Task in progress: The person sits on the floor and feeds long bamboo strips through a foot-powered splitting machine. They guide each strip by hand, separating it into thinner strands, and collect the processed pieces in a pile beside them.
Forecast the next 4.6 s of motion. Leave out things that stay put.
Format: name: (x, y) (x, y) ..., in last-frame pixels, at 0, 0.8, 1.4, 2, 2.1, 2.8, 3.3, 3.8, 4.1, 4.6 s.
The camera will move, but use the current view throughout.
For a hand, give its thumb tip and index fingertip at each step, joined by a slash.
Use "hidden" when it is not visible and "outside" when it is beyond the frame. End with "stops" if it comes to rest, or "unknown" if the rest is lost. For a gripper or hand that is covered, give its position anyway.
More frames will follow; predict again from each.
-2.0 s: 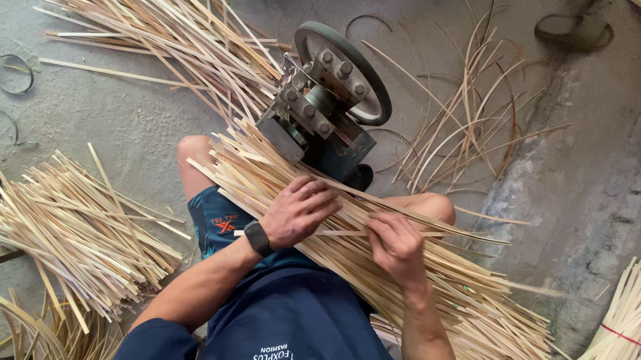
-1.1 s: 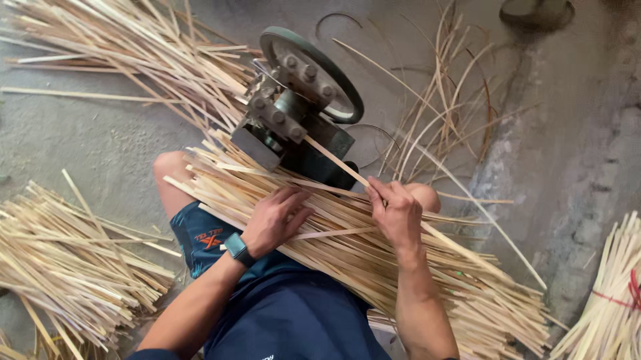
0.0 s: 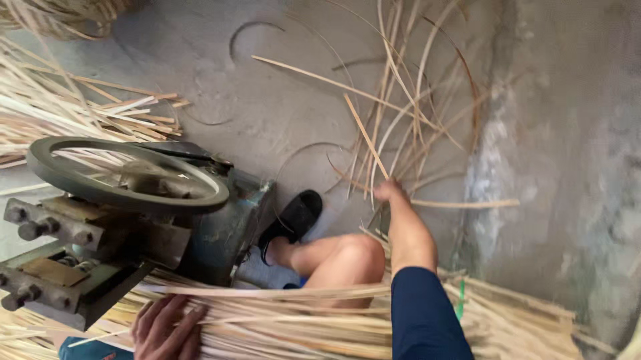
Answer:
flat bamboo strip: (386, 175) (408, 261) (333, 222) hidden hidden hidden hidden hidden hidden hidden
flat bamboo strip: hidden hidden hidden (406, 225) (431, 240) (357, 214) hidden hidden hidden hidden
thin bamboo sliver: hidden (137, 304) (137, 304) (218, 252) (229, 250) (248, 238) (253, 231) (256, 232) (251, 228) hidden
flat bamboo strip: hidden hidden hidden hidden hidden hidden hidden hidden (373, 248) (418, 249)
left hand: (198, 321)/(200, 303) (248, 268)/(246, 252) (223, 258)/(200, 242) (201, 227)/(188, 216) (204, 227)/(191, 215) (204, 226)/(192, 214) (204, 226)/(194, 214) (207, 221)/(192, 204) (202, 222)/(166, 207) (235, 225)/(211, 207)
right hand: (364, 185)/(361, 178) (377, 241)/(374, 235) (330, 213)/(335, 204) (404, 226)/(405, 223) (407, 225)/(407, 224) (338, 206)/(340, 200) (326, 229)/(327, 221) (339, 251)/(344, 247) (364, 247)/(366, 244) (407, 244)/(408, 236)

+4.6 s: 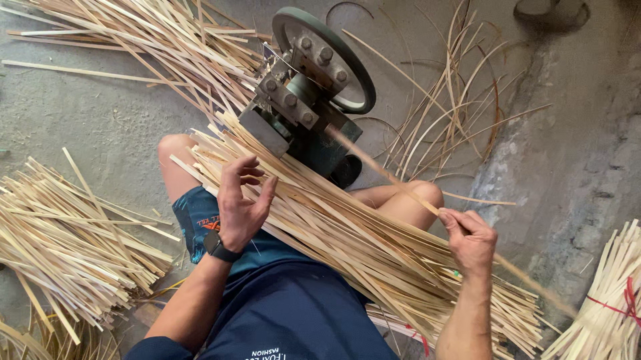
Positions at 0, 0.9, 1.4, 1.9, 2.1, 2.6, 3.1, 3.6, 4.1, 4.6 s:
flat bamboo strip: (451, 220) (252, 67) (151, 28) (104, 48) (123, 43) (164, 48) (166, 55) (171, 49) (206, 46) (180, 43)
flat bamboo strip: hidden hidden (386, 219) (442, 218) (427, 219) (381, 183) hidden hidden hidden hidden
flat bamboo strip: hidden hidden hidden (361, 232) (356, 231) (367, 219) (425, 204) (453, 232) (377, 179) hidden
left hand: (274, 178)/(253, 156) (256, 55)/(243, 54) (183, 25)/(178, 16) (121, 56)/(131, 64) (148, 67)/(157, 62) (194, 84)/(200, 79) (198, 91)/(201, 87) (209, 92)/(211, 86) (238, 61)/(238, 67) (204, 53)/(205, 54)
right hand: (439, 215)/(442, 207) (370, 204)/(368, 195) (377, 222)/(380, 215) (442, 217)/(441, 212) (404, 201)/(405, 200) (376, 180)/(376, 174) (409, 205)/(416, 195) (382, 179)/(384, 178) (371, 172)/(371, 170) (361, 214)/(363, 205)

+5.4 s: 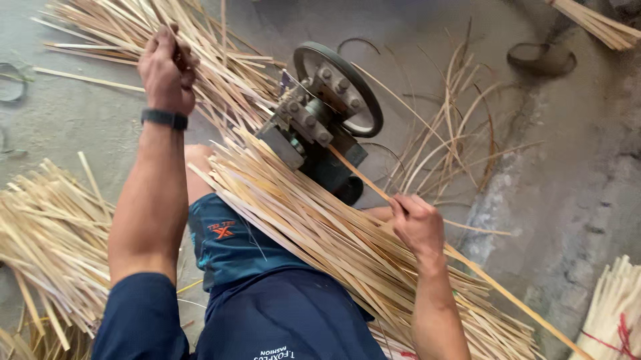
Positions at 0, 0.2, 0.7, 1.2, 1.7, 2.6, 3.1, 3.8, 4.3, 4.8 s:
flat bamboo strip: (456, 255) (395, 209) (342, 160) hidden hidden hidden hidden hidden hidden hidden
flat bamboo strip: hidden hidden hidden (430, 213) (372, 184) hidden hidden hidden hidden hidden
flat bamboo strip: hidden hidden hidden hidden hidden hidden (424, 236) (383, 201) hidden hidden
left hand: (160, 31)/(174, 30) (169, 64)/(191, 64) (270, 124)/(284, 130) (248, 104)/(259, 114) (228, 73)/(233, 72) (183, 30)/(194, 41) (181, 72)/(195, 78) (226, 82)/(229, 89) (303, 140)/(324, 122) (233, 107)/(234, 103)
right hand: (393, 201)/(394, 198) (360, 175)/(361, 168) (402, 200)/(420, 176) (426, 212)/(431, 202) (369, 185)/(371, 176) (382, 229)/(382, 222) (428, 246)/(430, 239) (383, 203)/(385, 200) (389, 220)/(389, 205) (519, 203)/(506, 199)

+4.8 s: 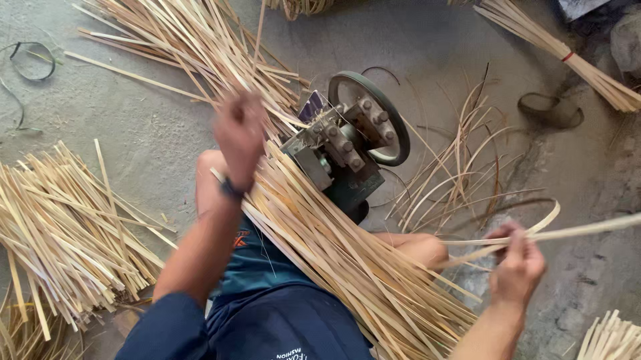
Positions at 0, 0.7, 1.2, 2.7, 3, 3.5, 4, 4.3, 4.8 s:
curved bamboo strands: (526, 235) (537, 183) stops
flat bamboo strip: hidden (246, 63) (448, 151) (490, 206) (222, 81) hidden hidden hidden hidden
flat bamboo strip: hidden hidden hidden hidden hidden hidden (457, 281) (409, 247) (362, 179)
left hand: (257, 105)/(258, 101) (255, 87)/(261, 86) (278, 227)/(294, 227) (256, 229)/(255, 226) (224, 150)/(229, 141) (256, 126)/(235, 109) (245, 145)/(233, 126) (316, 219)/(326, 209) (362, 218)/(365, 227)
right hand: (518, 234)/(506, 228) (446, 240)/(456, 226) (565, 158)/(541, 136) (608, 209)/(584, 191) (398, 235)/(410, 209) (382, 245)/(383, 240) (427, 258)/(432, 252) (389, 230)/(393, 222) (384, 249)/(389, 237)

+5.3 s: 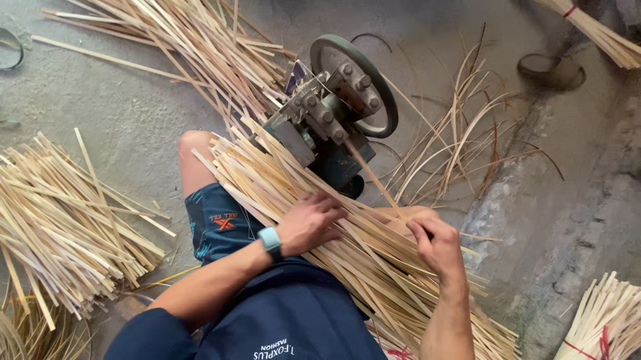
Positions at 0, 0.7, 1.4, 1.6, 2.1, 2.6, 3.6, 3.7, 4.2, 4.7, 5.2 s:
flat bamboo strip: hidden (456, 271) (393, 153) (462, 188) (429, 208) (395, 188) (395, 188) (383, 189) (459, 255) (405, 219) (351, 146)
flat bamboo strip: hidden hidden hidden hidden hidden (473, 240) (345, 154) hidden hidden hidden hidden
left hand: (339, 238)/(345, 214) (340, 240)/(349, 218) (284, 189)/(291, 168) (302, 217)/(322, 194) (371, 201)/(376, 185) (280, 178)/(279, 170) (287, 186)/(287, 177) (289, 187)/(289, 178) (283, 188)/(285, 179) (270, 163)/(256, 133) (261, 168)/(247, 128)
right hand: (411, 224)/(410, 220) (431, 262)/(432, 255) (509, 203)/(504, 196) (547, 194)/(612, 192) (392, 220)/(393, 214) (448, 229)/(446, 216) (361, 189)/(363, 177) (363, 187)/(363, 180) (464, 252)/(463, 249) (407, 219)/(409, 212) (367, 230)/(366, 224)

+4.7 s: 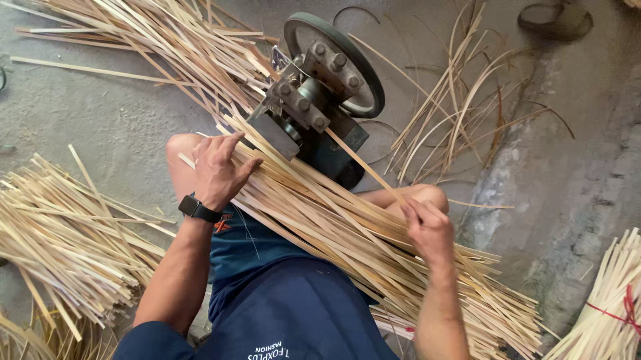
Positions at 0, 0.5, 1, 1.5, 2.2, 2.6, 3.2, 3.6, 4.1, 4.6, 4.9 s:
flat bamboo strip: (406, 205) (345, 135) hidden hidden hidden hidden hidden hidden hidden hidden hidden
flat bamboo strip: hidden hidden (440, 227) (363, 153) hidden hidden hidden hidden hidden hidden hidden
flat bamboo strip: hidden hidden hidden hidden (402, 227) (458, 242) (390, 195) hidden hidden hidden hidden
flat bamboo strip: hidden hidden hidden hidden hidden hidden hidden hidden (449, 223) (378, 183) (375, 181)
left hand: (262, 159)/(244, 130) (254, 165)/(235, 126) (250, 162)/(235, 139) (244, 163)/(234, 140) (265, 167)/(256, 144) (261, 172)/(253, 152) stops
right hand: (407, 205)/(409, 197) (367, 219)/(366, 213) (398, 192)/(401, 190) (360, 205)/(364, 196) (399, 222)/(404, 221) (423, 214)/(427, 211) (376, 186)/(379, 177) (353, 211)/(356, 205) (423, 208)/(424, 198) (368, 177)/(370, 166) (365, 181)/(369, 169)

